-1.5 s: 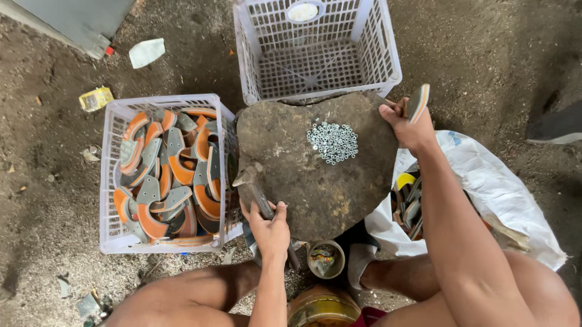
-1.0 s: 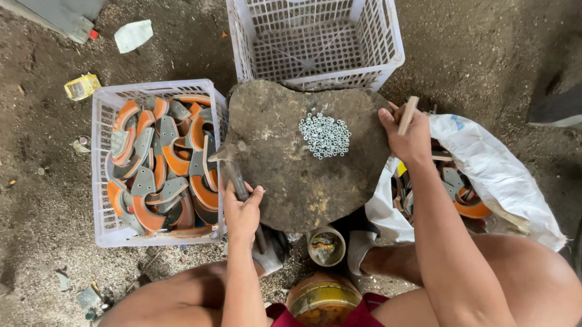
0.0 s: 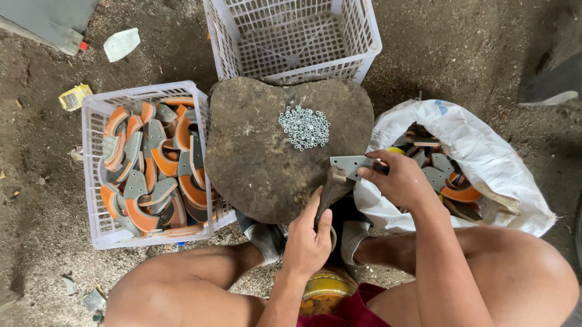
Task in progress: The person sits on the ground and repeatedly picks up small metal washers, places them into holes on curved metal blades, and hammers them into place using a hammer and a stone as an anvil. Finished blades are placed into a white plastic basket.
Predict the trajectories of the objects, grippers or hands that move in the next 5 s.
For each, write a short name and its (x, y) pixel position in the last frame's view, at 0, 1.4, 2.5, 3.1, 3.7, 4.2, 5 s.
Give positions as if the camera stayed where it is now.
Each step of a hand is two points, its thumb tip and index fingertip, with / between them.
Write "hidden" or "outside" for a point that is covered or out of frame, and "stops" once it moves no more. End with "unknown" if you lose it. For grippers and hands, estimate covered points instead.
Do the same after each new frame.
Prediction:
hammer: (331, 189) (327, 182) (329, 182) (330, 181) (331, 182) (332, 176) (345, 170)
curved blade with dark and orange edge: (360, 167) (350, 171) (349, 164) (349, 164) (354, 165) (359, 165) (361, 165)
small metal washer: hidden (312, 139) (352, 161) (352, 161) hidden hidden hidden
left hand: (328, 208)/(320, 185) (327, 204)/(316, 180) (328, 204)/(317, 179) (329, 205)/(319, 180) (330, 204)/(319, 180) (332, 200)/(322, 178) (347, 187)/(333, 184)
right hand: (359, 171)/(371, 155) (315, 140)/(318, 133) (356, 164)/(359, 159) (355, 165)/(355, 158) (366, 162)/(367, 149) (371, 162)/(373, 159) (372, 160)/(376, 154)

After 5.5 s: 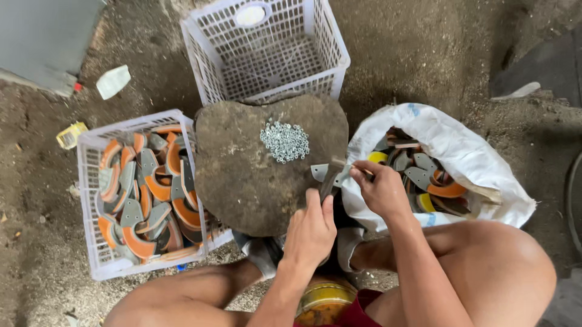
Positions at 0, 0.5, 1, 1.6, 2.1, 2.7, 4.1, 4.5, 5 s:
hammer: (331, 177) (325, 172) (326, 173) (305, 187) (308, 188) (305, 185) (317, 187) (329, 190) (335, 187)
curved blade with dark and orange edge: (344, 173) (343, 168) (341, 168) (329, 173) (329, 173) (332, 169) (337, 170) (337, 168) (331, 168)
small metal washer: hidden hidden hidden hidden (310, 139) (331, 174) hidden hidden hidden
left hand: (331, 194)/(318, 192) (326, 193)/(313, 195) (325, 194)/(312, 196) (308, 207)/(294, 208) (308, 208)/(295, 210) (310, 205)/(296, 205) (317, 210)/(304, 207) (329, 206)/(313, 207) (330, 215)/(319, 208)
right hand: (351, 166)/(357, 160) (352, 168)/(357, 162) (352, 168)/(356, 162) (330, 152)/(329, 142) (312, 141)/(315, 136) (340, 181)/(334, 175) (344, 171)/(350, 159) (345, 169)/(349, 156) (353, 170)/(351, 155)

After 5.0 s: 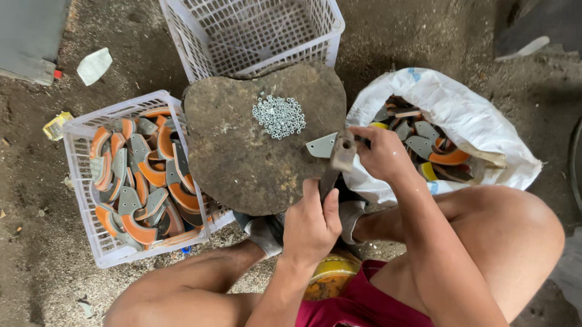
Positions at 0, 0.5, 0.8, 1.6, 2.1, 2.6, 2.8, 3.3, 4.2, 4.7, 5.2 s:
hammer: (336, 163) (331, 163) (332, 166) (331, 161) (320, 163) (325, 166) (323, 166) (323, 167) (324, 167) (318, 167) (304, 158)
curved blade with dark and orange edge: (331, 144) (338, 143) (338, 143) (333, 145) (338, 142) (314, 149) (314, 149) (314, 149) (314, 149) (332, 148) (337, 152)
small metal washer: hidden hidden hidden hidden hidden hidden (298, 118) (312, 142) (315, 142) hidden hidden
left hand: (333, 194)/(321, 187) (332, 186)/(317, 181) (332, 185)/(318, 182) (331, 190)/(315, 186) (323, 185)/(308, 185) (326, 189)/(312, 193) (323, 188)/(310, 194) (323, 190)/(311, 196) (322, 189)/(309, 196) (320, 185)/(309, 190) (308, 176)/(293, 180)
right hand: (354, 145)/(351, 129) (351, 145)/(352, 133) (352, 144)/(351, 131) (350, 146)/(351, 132) (352, 145)/(354, 133) (323, 122)/(325, 114) (301, 119)/(301, 112) (315, 141)/(315, 137) (319, 141)/(320, 135) (348, 148)/(356, 143) (351, 148)/(358, 144)

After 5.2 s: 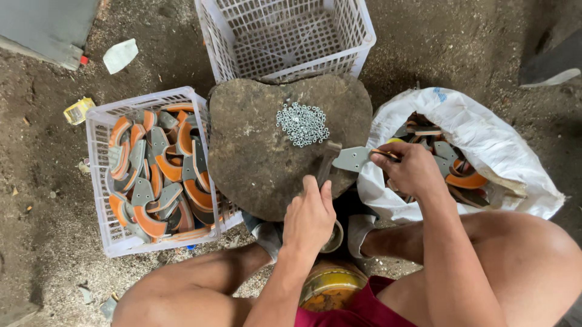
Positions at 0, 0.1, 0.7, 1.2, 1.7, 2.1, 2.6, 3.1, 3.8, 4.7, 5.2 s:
hammer: (327, 162) (330, 159) (332, 155) (328, 150) (332, 154) (331, 154) (329, 162) (299, 208) hidden (299, 199) (297, 199)
curved blade with dark and orange edge: (361, 159) (362, 158) (361, 148) (360, 146) (361, 146) (361, 148) (363, 152) (378, 98) (294, 32) stops
curved orange and gray blade: (460, 179) (460, 179) (460, 179) (460, 179) (460, 179) (460, 179) (460, 179) (460, 179) (460, 179) (460, 179) (437, 159)
left hand: (330, 181)/(314, 183) (331, 184)/(315, 181) (331, 187)/(319, 178) (327, 183)/(315, 173) (332, 183)/(317, 174) (329, 183)/(315, 177) (329, 181)/(314, 177) (311, 228)/(307, 231) (320, 228)/(315, 217) (310, 218)/(308, 217) (307, 217)/(304, 216)
right hand: (374, 156)/(381, 153) (372, 153)/(380, 148) (374, 151)/(380, 149) (375, 150)/(379, 148) (373, 149)/(380, 147) (374, 151)/(380, 147) (373, 152)/(380, 149) (386, 95)/(388, 103) (178, 167)/(173, 161) (431, 146)/(450, 148) (443, 168)/(450, 166)

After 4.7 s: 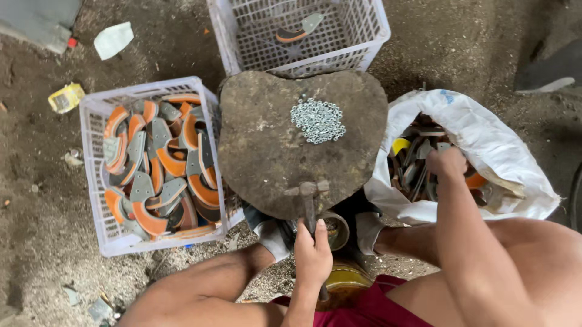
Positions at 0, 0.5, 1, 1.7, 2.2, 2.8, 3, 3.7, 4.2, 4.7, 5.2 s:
hammer: (308, 202) (308, 202) (342, 185) (346, 186) (343, 185) (341, 184) (342, 184) (343, 185) (345, 182) (361, 170) (358, 165)
curved orange and gray blade: (471, 179) (439, 165) (374, 168) (363, 170) (363, 170) (362, 167) (361, 167) (363, 167) (369, 166) (374, 162) (372, 161)
small metal washer: hidden hidden hidden hidden (348, 134) (363, 160) (361, 160) (362, 162) hidden hidden hidden
left hand: (321, 222)/(317, 221) (319, 221)/(314, 219) (342, 208)/(331, 184) (345, 208)/(333, 181) (344, 206)/(332, 181) (343, 207)/(330, 183) (344, 207)/(331, 182) (344, 207)/(332, 182) (346, 206)/(334, 181) (360, 195)/(348, 169) (358, 190)/(347, 162)
right hand: (432, 152)/(450, 155) (446, 173)/(452, 172) (384, 164)/(379, 171) (356, 138)/(357, 130) (352, 139)/(353, 135) (368, 167)/(365, 158) (367, 168)/(364, 160) (366, 169)/(363, 160) (380, 166)/(382, 160) (384, 161)/(387, 155) (385, 158)/(388, 151)

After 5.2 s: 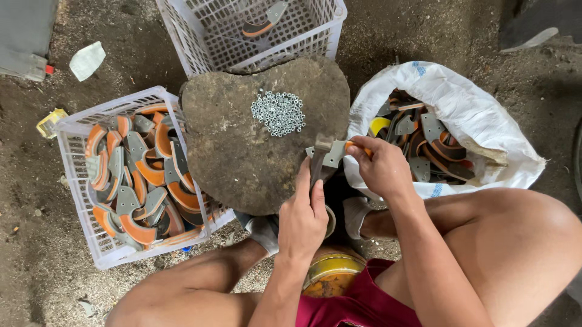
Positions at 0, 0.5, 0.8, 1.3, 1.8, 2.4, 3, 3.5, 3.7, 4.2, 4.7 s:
hammer: (318, 157) (335, 161) (326, 161) (334, 162) (329, 162) (311, 167) (308, 174) (305, 176) stops
small metal washer: hidden hidden hidden hidden hidden hidden hidden (298, 113) (319, 122) (331, 161) (331, 163)
left hand: (320, 182)/(308, 156) (331, 191)/(319, 162) (325, 185)/(313, 160) (333, 184)/(322, 159) (327, 185)/(316, 162) (312, 198)/(303, 178) (307, 200)/(294, 175) stops
right hand: (350, 146)/(354, 139) (352, 148)/(354, 139) (350, 148)/(353, 141) (351, 148)/(354, 140) (351, 148)/(354, 141) (350, 152)/(353, 145) (343, 139)/(345, 126) (303, 115)/(301, 112) (326, 124)/(324, 121) (336, 166)/(332, 159) (338, 167)/(332, 162)

